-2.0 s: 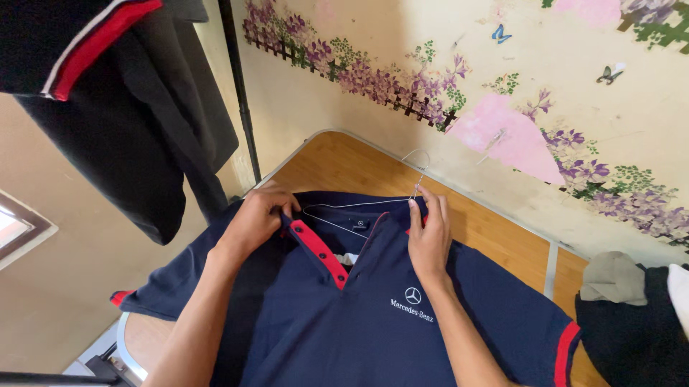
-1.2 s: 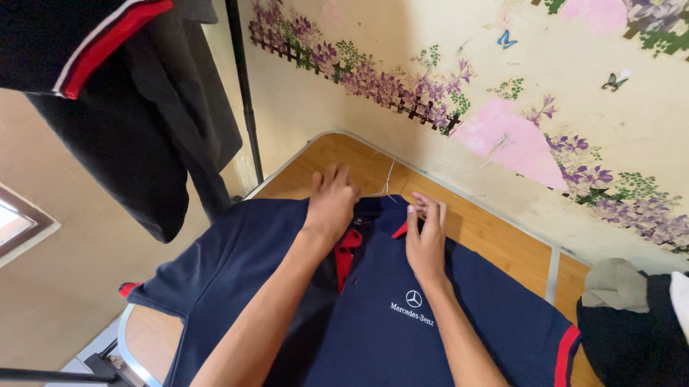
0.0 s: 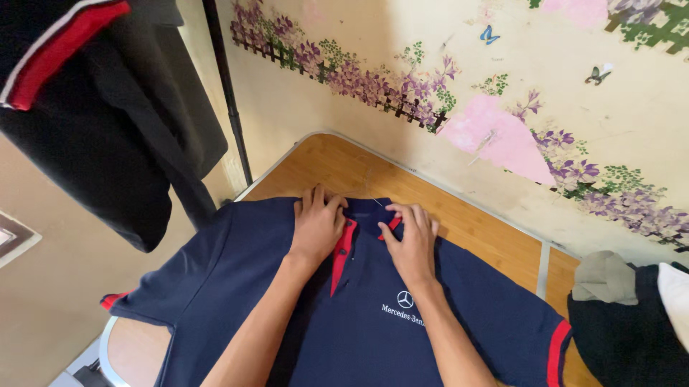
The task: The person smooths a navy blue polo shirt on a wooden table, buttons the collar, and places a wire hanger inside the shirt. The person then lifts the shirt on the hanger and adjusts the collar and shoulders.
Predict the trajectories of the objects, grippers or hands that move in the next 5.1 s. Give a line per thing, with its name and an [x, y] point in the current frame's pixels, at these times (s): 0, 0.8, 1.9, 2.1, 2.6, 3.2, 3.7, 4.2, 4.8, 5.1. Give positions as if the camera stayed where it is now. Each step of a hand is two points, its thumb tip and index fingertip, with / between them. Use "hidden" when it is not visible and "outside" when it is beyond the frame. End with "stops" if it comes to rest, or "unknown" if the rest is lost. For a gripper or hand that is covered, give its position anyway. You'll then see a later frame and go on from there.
navy polo shirt with red trim: [332, 318] [337, 318] [322, 317] [320, 319] [328, 323] [328, 328] [319, 333] [312, 336] [320, 323] [319, 322]
left hand: [341, 213]/[341, 206] [352, 223]/[350, 215] [236, 223]/[232, 199] [232, 226]/[228, 202] [242, 218]/[235, 203] [274, 236]/[270, 211] [209, 254]/[207, 227] [323, 245]/[323, 219] [409, 245]/[414, 224] [416, 247]/[418, 223]
right hand: [380, 225]/[390, 207] [387, 221]/[389, 214] [253, 245]/[260, 210] [254, 238]/[259, 206] [277, 240]/[270, 225] [290, 245]/[282, 225] [229, 263]/[227, 233] [329, 239]/[336, 210] [415, 259]/[425, 230] [476, 278]/[488, 251]

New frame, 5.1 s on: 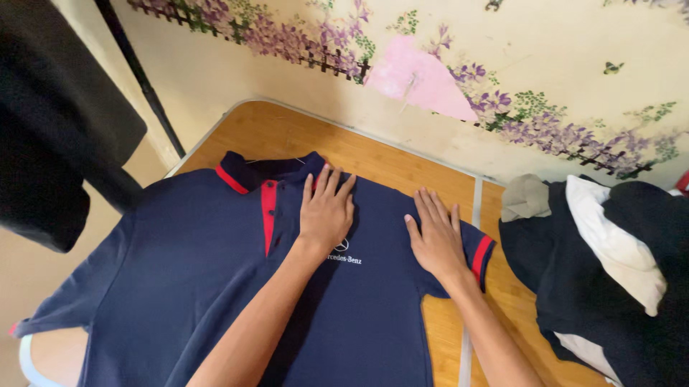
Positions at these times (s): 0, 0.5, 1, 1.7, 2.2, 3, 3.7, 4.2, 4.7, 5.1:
navy polo shirt with red trim: [264, 288] [264, 286] [262, 289] [269, 289] [268, 290] [273, 287] [278, 280] stops
left hand: [351, 199]/[350, 175] [415, 216]/[415, 208] [414, 214]/[413, 202] [369, 203]/[378, 190] [246, 202]/[251, 189] [251, 203]/[251, 181] [274, 183]/[270, 175] [275, 179]/[274, 169] [275, 177]/[269, 169] [276, 176]/[268, 168]
right hand: [409, 218]/[419, 191] [428, 232]/[438, 213] [472, 254]/[490, 247] [388, 221]/[386, 189] [271, 210]/[264, 186] [288, 202]/[292, 182] [289, 185]/[297, 181] [289, 184]/[293, 178] stops

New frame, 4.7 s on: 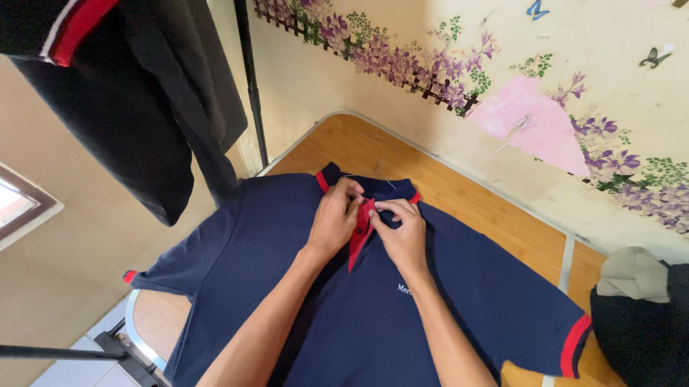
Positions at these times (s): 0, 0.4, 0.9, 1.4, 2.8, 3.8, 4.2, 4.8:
left hand: [360, 199]/[356, 190] [360, 198]/[355, 189] [366, 203]/[359, 188] [364, 205]/[349, 190] [367, 210]/[358, 200] [361, 223]/[364, 212] [363, 241]/[359, 234] [367, 239]/[361, 235]
right hand: [372, 212]/[377, 204] [373, 213]/[374, 205] [372, 212]/[378, 207] [372, 213]/[375, 209] [377, 211]/[381, 208] [373, 233]/[382, 231] [377, 236]/[380, 234] [377, 237]/[385, 227]

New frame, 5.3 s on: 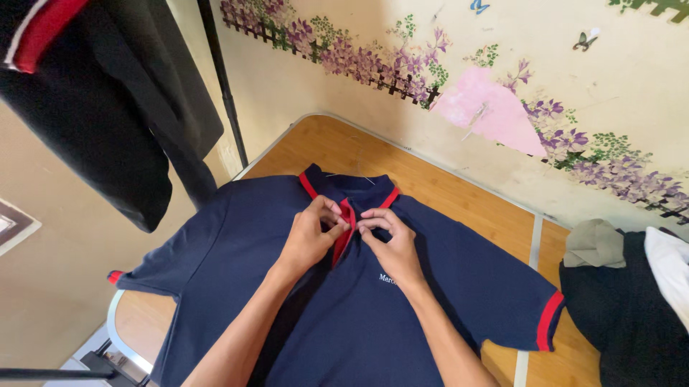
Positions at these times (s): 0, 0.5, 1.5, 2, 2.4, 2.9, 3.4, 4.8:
navy polo shirt with red trim: [334, 296] [335, 297] [336, 299] [335, 301] [334, 303] [331, 312] [330, 312] [334, 307]
left hand: [347, 224]/[336, 212] [347, 226]/[338, 214] [354, 235]/[340, 219] [355, 234]/[334, 220] [336, 238]/[336, 227] [344, 264]/[341, 256] [347, 263]/[342, 261] [341, 248]/[342, 248]
right hand: [360, 228]/[364, 214] [351, 234]/[363, 213] [362, 231]/[380, 223] [362, 231]/[370, 222] [353, 241]/[364, 234] [339, 285]/[359, 261] [350, 259]/[360, 263] [351, 262]/[358, 254]

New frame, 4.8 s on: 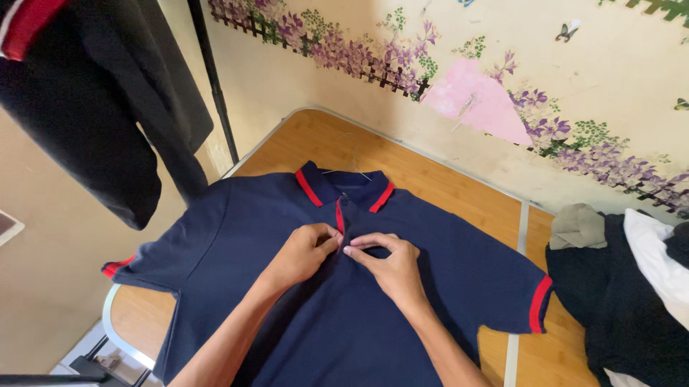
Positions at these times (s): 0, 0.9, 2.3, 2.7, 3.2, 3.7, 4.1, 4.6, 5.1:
navy polo shirt with red trim: [332, 295] [328, 293] [331, 292] [329, 293] [330, 294] [328, 294] [328, 296] [328, 293] [334, 276]
left hand: [337, 238]/[338, 238] [342, 242]/[331, 228] [341, 237]/[325, 223] [341, 241]/[319, 224] [340, 246]/[324, 221] [343, 243]/[320, 219] [339, 243]/[317, 223] [335, 236]/[323, 212] [344, 176]/[330, 161]
right hand: [348, 250]/[354, 242] [350, 244]/[353, 239] [347, 249]/[354, 236] [347, 251]/[351, 239] [347, 248]/[353, 238] [350, 246]/[362, 236] [349, 242]/[357, 235] [349, 244]/[350, 226] [381, 189]/[390, 173]

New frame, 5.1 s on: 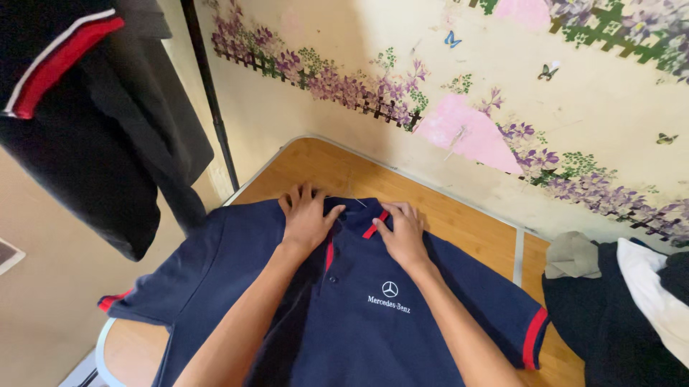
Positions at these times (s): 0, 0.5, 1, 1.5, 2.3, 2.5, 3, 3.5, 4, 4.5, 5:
navy polo shirt with red trim: [328, 310] [331, 308] [325, 311] [317, 306] [352, 283] [360, 290] [353, 298] [346, 286] [332, 260] [363, 279] [391, 293]
thin wire hanger: [349, 192] [351, 171] [360, 171] [359, 145] [352, 110] [383, 113] [377, 125] [350, 97] [285, 42] [405, 86] [487, 116]
left hand: [339, 208]/[325, 193] [339, 176]/[335, 177] [387, 187]/[360, 173] [389, 165]/[361, 144] [395, 128]/[365, 107] [415, 125]/[395, 112] [386, 104]/[366, 106] [420, 149]/[407, 121] [368, 87]/[348, 66] [460, 144]/[454, 118] [441, 152]/[442, 126]
right hand: [376, 220]/[384, 205] [394, 212]/[400, 207] [395, 208]/[403, 196] [456, 239]/[459, 225] [600, 214]/[598, 213] [569, 208]/[562, 189] [514, 211]/[505, 196] [501, 206]/[504, 184] [643, 203]/[649, 220] [596, 188]/[572, 182] [526, 167]/[531, 148]

